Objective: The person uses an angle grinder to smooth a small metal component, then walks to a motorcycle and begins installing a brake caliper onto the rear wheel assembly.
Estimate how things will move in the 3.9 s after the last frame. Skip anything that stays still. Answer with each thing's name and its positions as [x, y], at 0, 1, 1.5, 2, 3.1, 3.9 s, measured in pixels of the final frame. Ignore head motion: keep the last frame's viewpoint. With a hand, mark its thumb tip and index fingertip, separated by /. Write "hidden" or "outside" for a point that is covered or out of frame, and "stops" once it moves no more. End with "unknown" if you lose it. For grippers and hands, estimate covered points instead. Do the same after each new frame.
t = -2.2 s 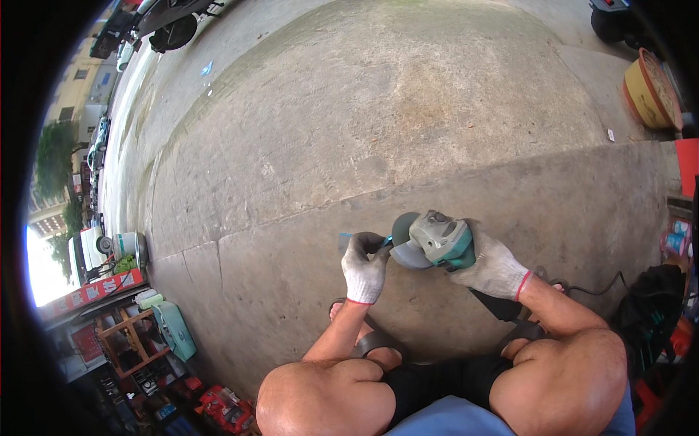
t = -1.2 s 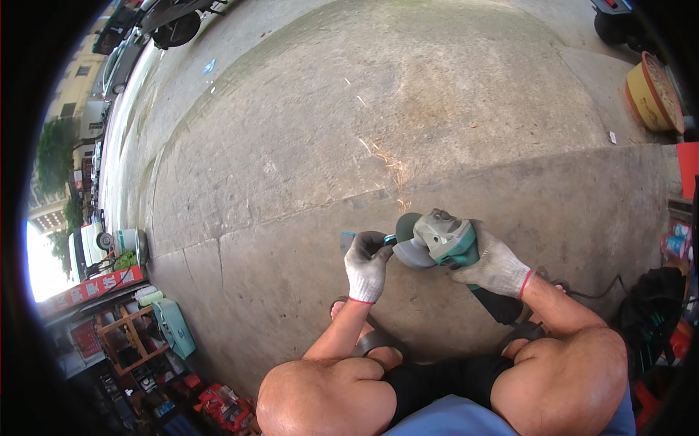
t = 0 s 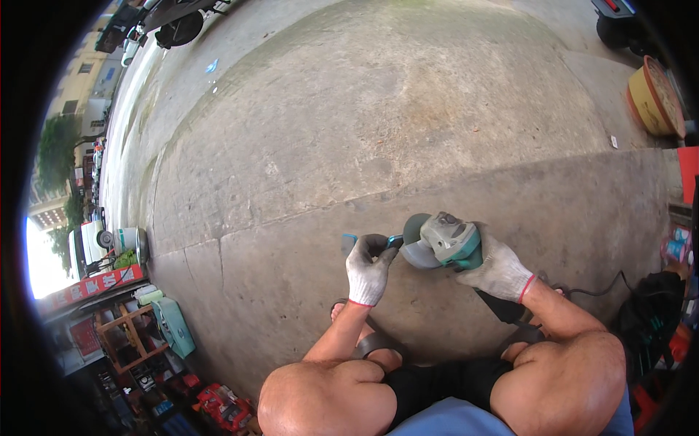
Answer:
teal and grey angle grinder: [460, 250] [457, 250] [456, 255] [457, 258] [590, 210] [610, 228]
blue brake pad: [393, 241] [392, 240] [389, 246] [391, 244] [371, 239] [350, 242]
blue brake pad: [348, 242] [348, 242] [348, 242] [348, 242] [348, 242] [307, 249]
left hand: [392, 251]/[384, 241] [394, 250]/[386, 240] [388, 250]/[385, 242] [384, 251]/[383, 243] [369, 248]/[362, 232] [345, 252]/[336, 237]
right hand: [459, 273]/[468, 226] [458, 274]/[466, 228] [459, 278]/[466, 230] [460, 279]/[466, 231] [587, 221]/[590, 213] [630, 197]/[641, 174]

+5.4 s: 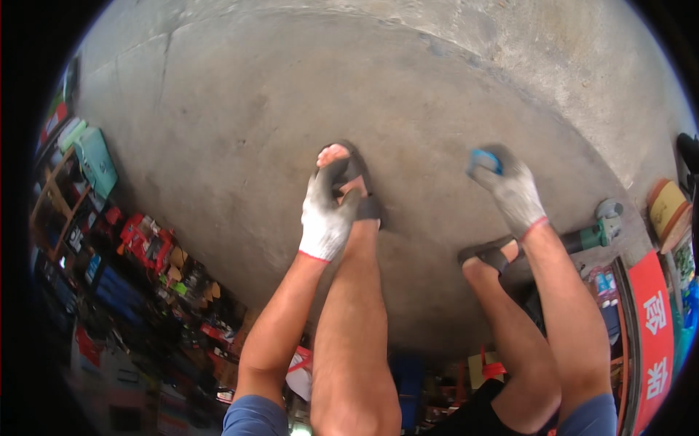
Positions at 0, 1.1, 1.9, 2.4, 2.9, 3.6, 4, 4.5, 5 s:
left hand: [352, 191]/[341, 163] [68, 238]/[78, 219] unknown

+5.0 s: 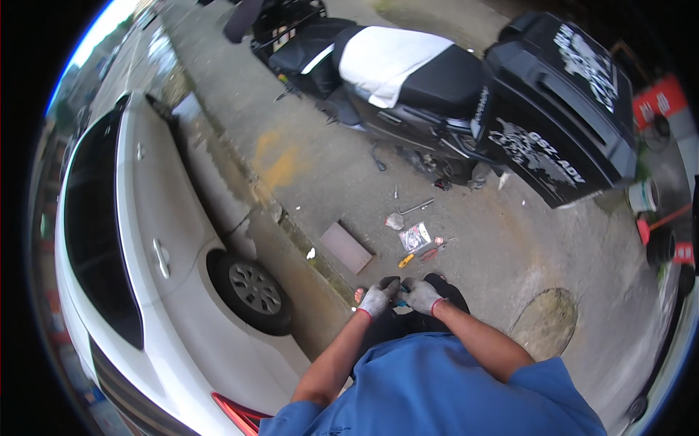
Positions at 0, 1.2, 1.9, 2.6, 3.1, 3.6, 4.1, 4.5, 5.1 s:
blue brake pad: [402, 298] [445, 250] [452, 268] [447, 225] [452, 221] [450, 238] [459, 236] [458, 233] [459, 229]
blue brake pad: [400, 302] [443, 247] [451, 265] [434, 222] [431, 222] stops
left hand: [398, 281]/[399, 278] [455, 245]/[453, 241] [416, 217]/[416, 215] [434, 222]/[437, 220] [442, 206]/[443, 205] [443, 193]/[440, 183] [445, 182]/[453, 184] [439, 175]/[453, 183] [439, 175]/[451, 184]
right hand: [397, 292]/[404, 289] [449, 251]/[448, 248] [453, 270]/[452, 270] [448, 229]/[449, 227] [454, 224]/[458, 223] [452, 241]/[455, 235] [457, 241]/[464, 233] [457, 237]/[461, 229] [460, 231]/[466, 225]

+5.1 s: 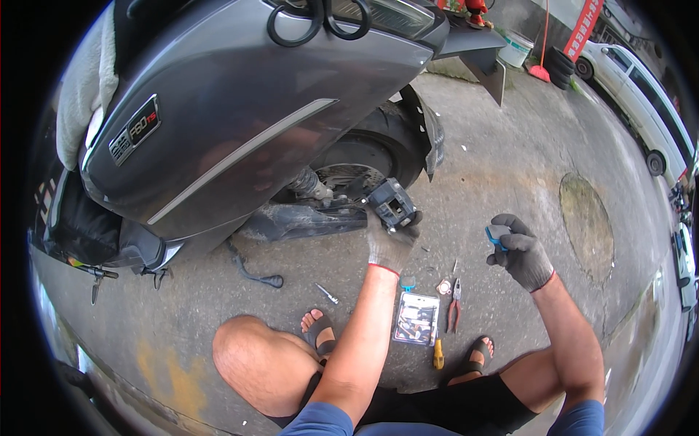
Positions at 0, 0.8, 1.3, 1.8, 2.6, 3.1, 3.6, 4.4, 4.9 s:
blue brake pad: [495, 240] [436, 189] [391, 185] [386, 188] [377, 192] [380, 195] stops
black brake caliper: [391, 204] [391, 204] [378, 209] [378, 209] [378, 196] [383, 197] stops
left hand: [363, 203]/[394, 196] [363, 203]/[395, 195] [363, 201]/[393, 203] [362, 202]/[393, 204] [370, 189]/[400, 195] [368, 189]/[399, 195] [365, 191]/[400, 197] stops
right hand: [504, 238]/[494, 222] [443, 181]/[434, 181] [397, 180]/[391, 172] [388, 190]/[374, 186] [386, 198]/[369, 181] [387, 197]/[373, 181] [389, 198]/[375, 182] [385, 191]/[371, 192] [383, 196]/[370, 186]

